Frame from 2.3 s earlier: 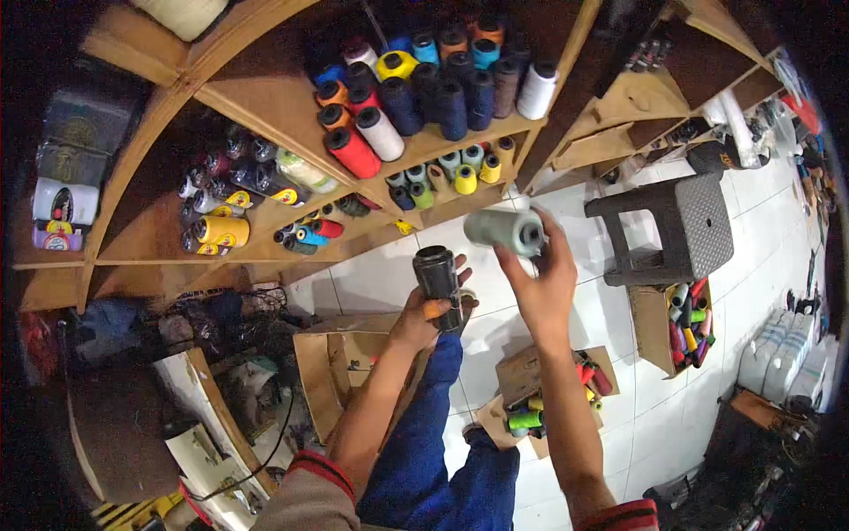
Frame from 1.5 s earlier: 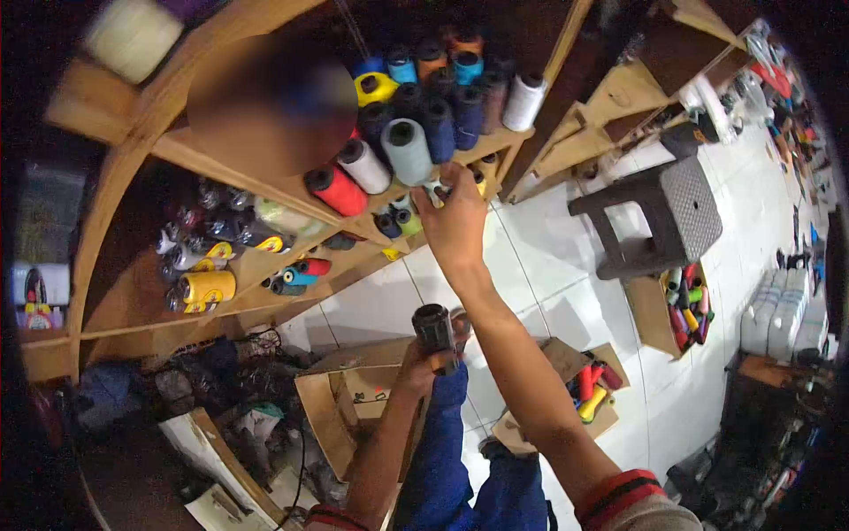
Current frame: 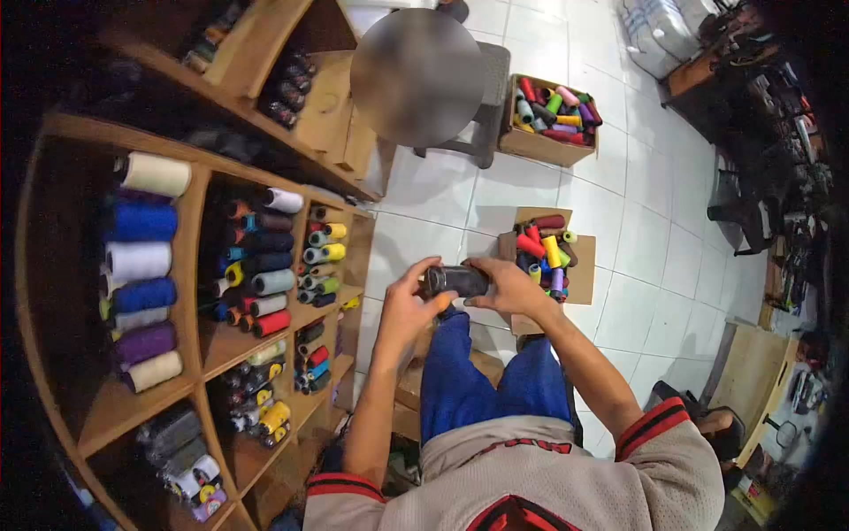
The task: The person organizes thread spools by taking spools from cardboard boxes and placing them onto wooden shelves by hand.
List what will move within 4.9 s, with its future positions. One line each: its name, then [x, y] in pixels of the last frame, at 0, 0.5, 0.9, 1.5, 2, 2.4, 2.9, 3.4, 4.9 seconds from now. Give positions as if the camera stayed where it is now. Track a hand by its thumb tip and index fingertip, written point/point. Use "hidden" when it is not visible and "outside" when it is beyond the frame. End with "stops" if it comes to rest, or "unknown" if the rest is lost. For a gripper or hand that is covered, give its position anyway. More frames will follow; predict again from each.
black plastic-wrapped thread spool: [456, 281] [340, 286] [285, 305] [243, 396] [292, 380] [279, 376] [279, 376] [281, 377] hidden
cardboard box of thread spools: [547, 263] [547, 263] [547, 263] [547, 263] [547, 263] [547, 263] [547, 263] [547, 263] [532, 251]
left hand: [452, 293]/[438, 261] [283, 333]/[270, 278] [266, 358]/[238, 340] [242, 441]/[222, 452] [286, 401]/[277, 409] [275, 394]/[269, 402] [276, 390]/[268, 402] [380, 379]/[376, 376] [510, 274]/[499, 267]
right hand: [472, 302]/[470, 262] [332, 337]/[318, 339] [294, 363]/[276, 333] [258, 441]/[224, 418] [373, 332]/[356, 319] [465, 232]/[448, 219] [452, 239]/[439, 232] [489, 264]/[490, 255] [567, 267]/[572, 266]

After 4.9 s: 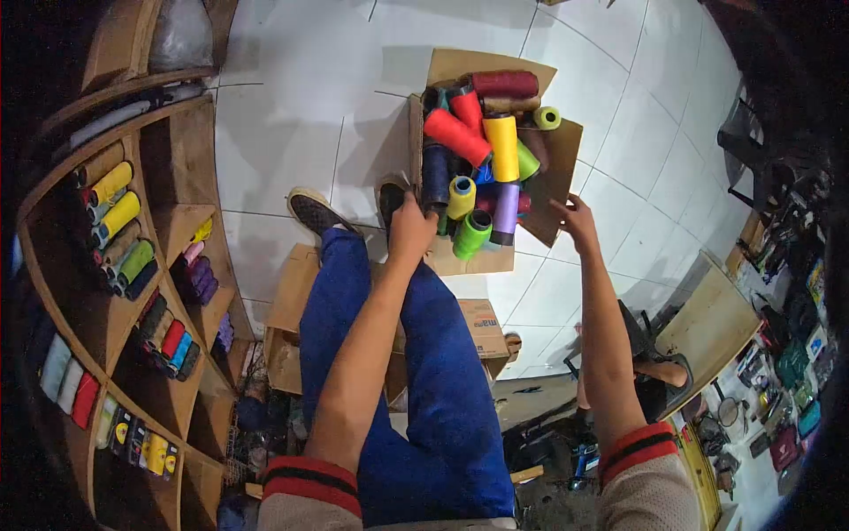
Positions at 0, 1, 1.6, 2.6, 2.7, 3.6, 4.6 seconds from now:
cardboard box of thread spools: [488, 162] [441, 158] [185, 250] [157, 371] [153, 364] [61, 409] [61, 409]
bright green thread spool: [471, 235] [471, 235] [471, 235] [471, 235] [471, 235] [375, 153] [268, 181]
yellow thread spool with blue core: [460, 198] [460, 198] [460, 198] [460, 198] [460, 198] [353, 182] [204, 350]
lavender thread spool: [505, 212] [505, 212] [505, 212] [505, 212] [505, 212] hidden [195, 397]
left hand: [435, 210]/[413, 189] [419, 208]/[410, 204] [357, 247]/[358, 252] [336, 241]/[330, 246] [323, 232]/[326, 234] [249, 247]/[221, 213] [127, 499]/[113, 447]
right hand: [551, 200]/[558, 195] [541, 193]/[540, 176] [445, 144]/[437, 113] [204, 210]/[199, 215] [201, 213]/[199, 213] [321, 205]/[299, 171] [144, 348]/[183, 246]

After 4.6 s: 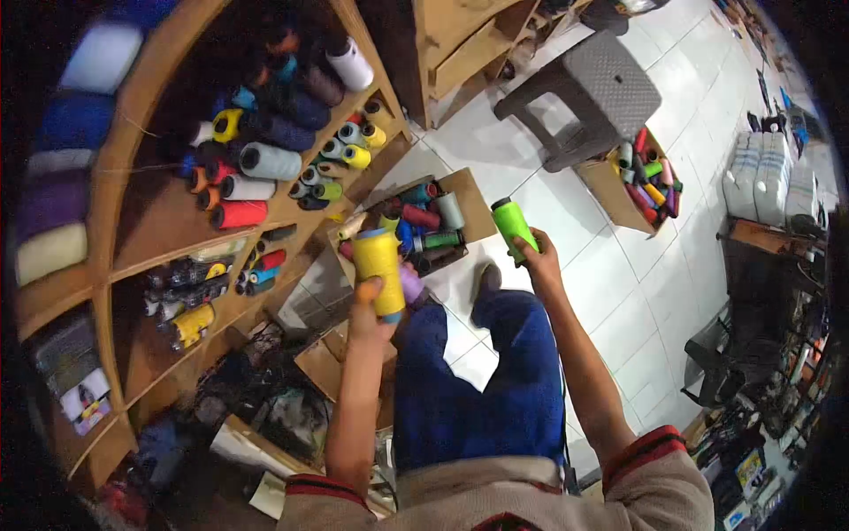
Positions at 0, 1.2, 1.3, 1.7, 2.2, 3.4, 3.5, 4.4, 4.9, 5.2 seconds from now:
yellow thread spool with blue core: [378, 272] [470, 95] [468, 81] outside outside hidden hidden hidden hidden hidden
lavender thread spool: [409, 283] [635, 40] [631, 22] outside outside hidden hidden hidden hidden hidden
left hand: [377, 284]/[391, 254] [665, 10]/outside outside outside unknown

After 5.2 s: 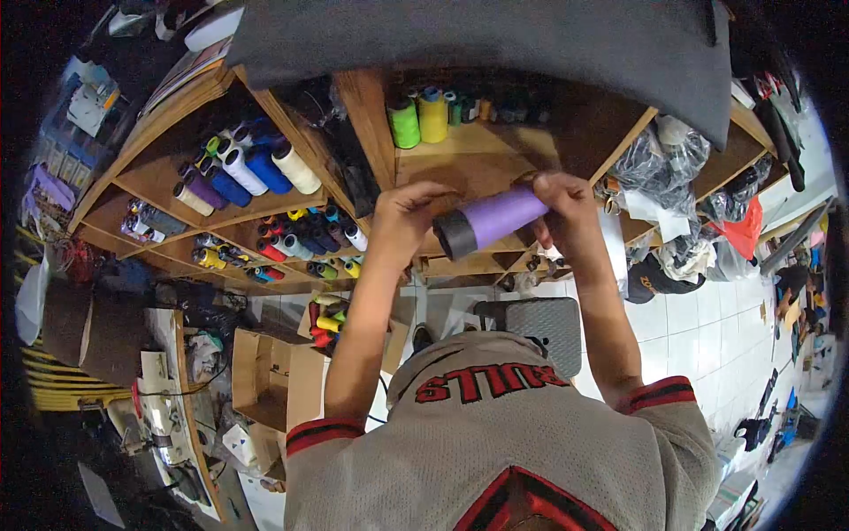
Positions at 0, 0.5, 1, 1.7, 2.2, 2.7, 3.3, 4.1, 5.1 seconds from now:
lavender thread spool: [491, 219] [500, 206] [488, 210] [456, 114] hidden hidden hidden [458, 115] [458, 115]
pale grey-green thread spool: hidden hidden hidden [376, 340] [376, 340] [370, 345] [375, 335] [356, 312] [492, 109]
golden yellow thread spool: [328, 324] [328, 324] [328, 324] [328, 324] [328, 324] [328, 324] [322, 322] [319, 343] [355, 294]
red thread spool: hidden hidden hidden [320, 339] [320, 339] hidden hidden [329, 373] [370, 334]
left hand: [441, 202]/[449, 192] [482, 233]/[485, 183] [493, 247]/[464, 198] [435, 303]/[396, 278] [363, 356]/[355, 350] [326, 338]/[318, 322] [328, 327]/[328, 318] [314, 351]/[312, 334] [346, 305]/[340, 284]
right hand: [538, 181]/[525, 196] [536, 172]/[534, 196] [496, 216]/[501, 216] [454, 127]/[467, 115] [394, 310]/[394, 303] [377, 343]/[372, 334] [383, 336]/[379, 324] [366, 322]/[367, 311] [476, 128]/[505, 135]

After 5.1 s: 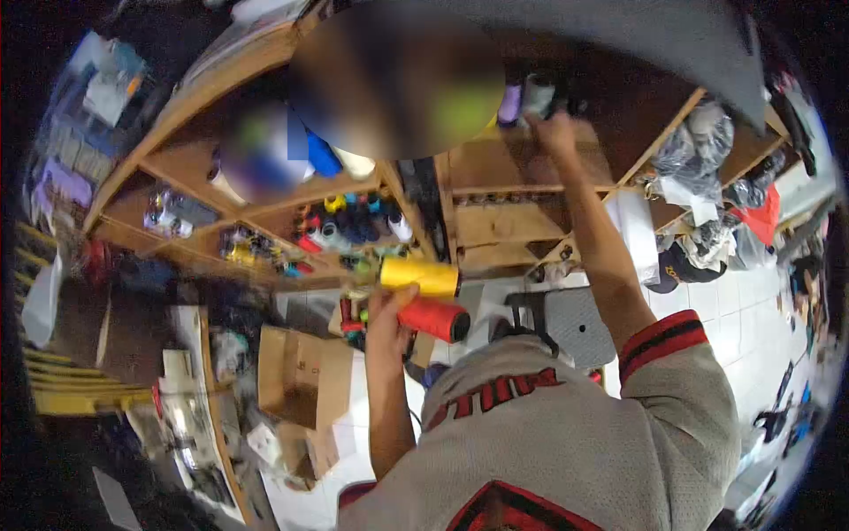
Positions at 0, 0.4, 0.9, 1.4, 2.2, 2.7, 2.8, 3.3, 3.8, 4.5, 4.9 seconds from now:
golden yellow thread spool: [419, 276] [407, 236] [487, 192] [586, 118] [563, 107] stops
red thread spool: [432, 319] [419, 282] [406, 285] [410, 283] [424, 268] [458, 230] [459, 229] [543, 169] [589, 112] stops
left hand: [411, 288]/[400, 267] [401, 245]/[396, 223] [391, 242]/[396, 223] [394, 245]/[398, 232] [405, 237]/[398, 222] [380, 218]/[395, 212] [398, 226]/[407, 213] [429, 240]/[430, 224] [462, 244]/[465, 228] [419, 288]/[416, 273] [395, 333]/[396, 331]
right hand: [523, 116]/[549, 123] [439, 227]/[429, 200] [504, 196]/[490, 189] [580, 122]/[589, 115] [500, 192]/[510, 162] [482, 215]/[460, 223] [485, 212]/[461, 226] [561, 179]/[534, 171] [575, 120]/[594, 125] [564, 153]/[566, 148] [407, 320]/[408, 315]

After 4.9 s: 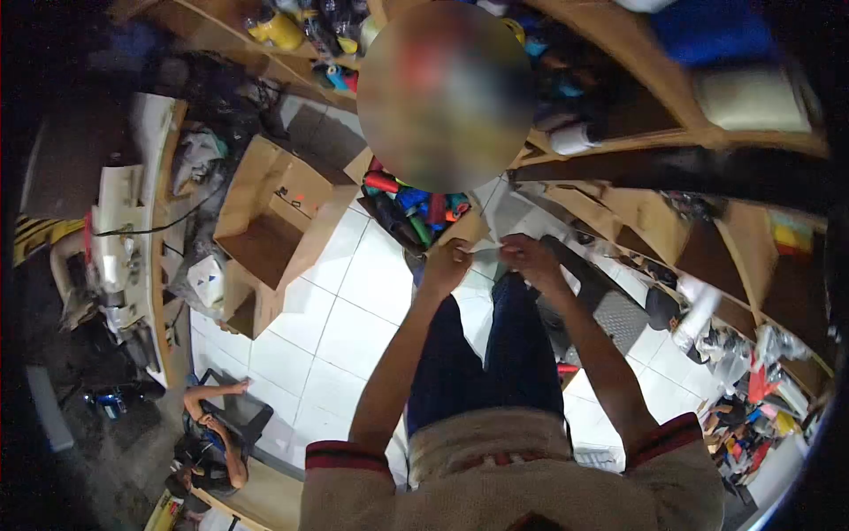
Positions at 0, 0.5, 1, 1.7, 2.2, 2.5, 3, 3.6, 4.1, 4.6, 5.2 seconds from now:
crimson thread spool: [436, 208] [435, 199] [448, 192] [615, 354] [761, 364] [790, 226] [791, 214] stops
teal thread spool: hidden [454, 193] [436, 190] [552, 314] [673, 335] [655, 339] [674, 341] [795, 275] [793, 205] stops
navy thread spool: [386, 212] [388, 203] [384, 210] [493, 256] [663, 343] [636, 353] [650, 350] [721, 301] [686, 291] [740, 291] [792, 207]
left hand: [469, 257]/[467, 250] [400, 226]/[398, 207] [393, 222]/[387, 211] [548, 342]/[557, 287] [666, 351]/[667, 306] [646, 358]/[640, 311] [664, 361]/[660, 308] [728, 339]/[732, 293] [696, 332]/[694, 291] [746, 347]/[752, 289] [662, 316]/[648, 246]
right hand: [503, 257]/[502, 247] [426, 210]/[446, 195] [441, 197]/[447, 193] [606, 369]/[594, 325] [764, 371]/[762, 327] [781, 228]/[797, 212] [776, 218]/[792, 209] [780, 289]/[788, 269] [775, 212]/[789, 206] [734, 337]/[749, 302] [774, 220]/[787, 218]

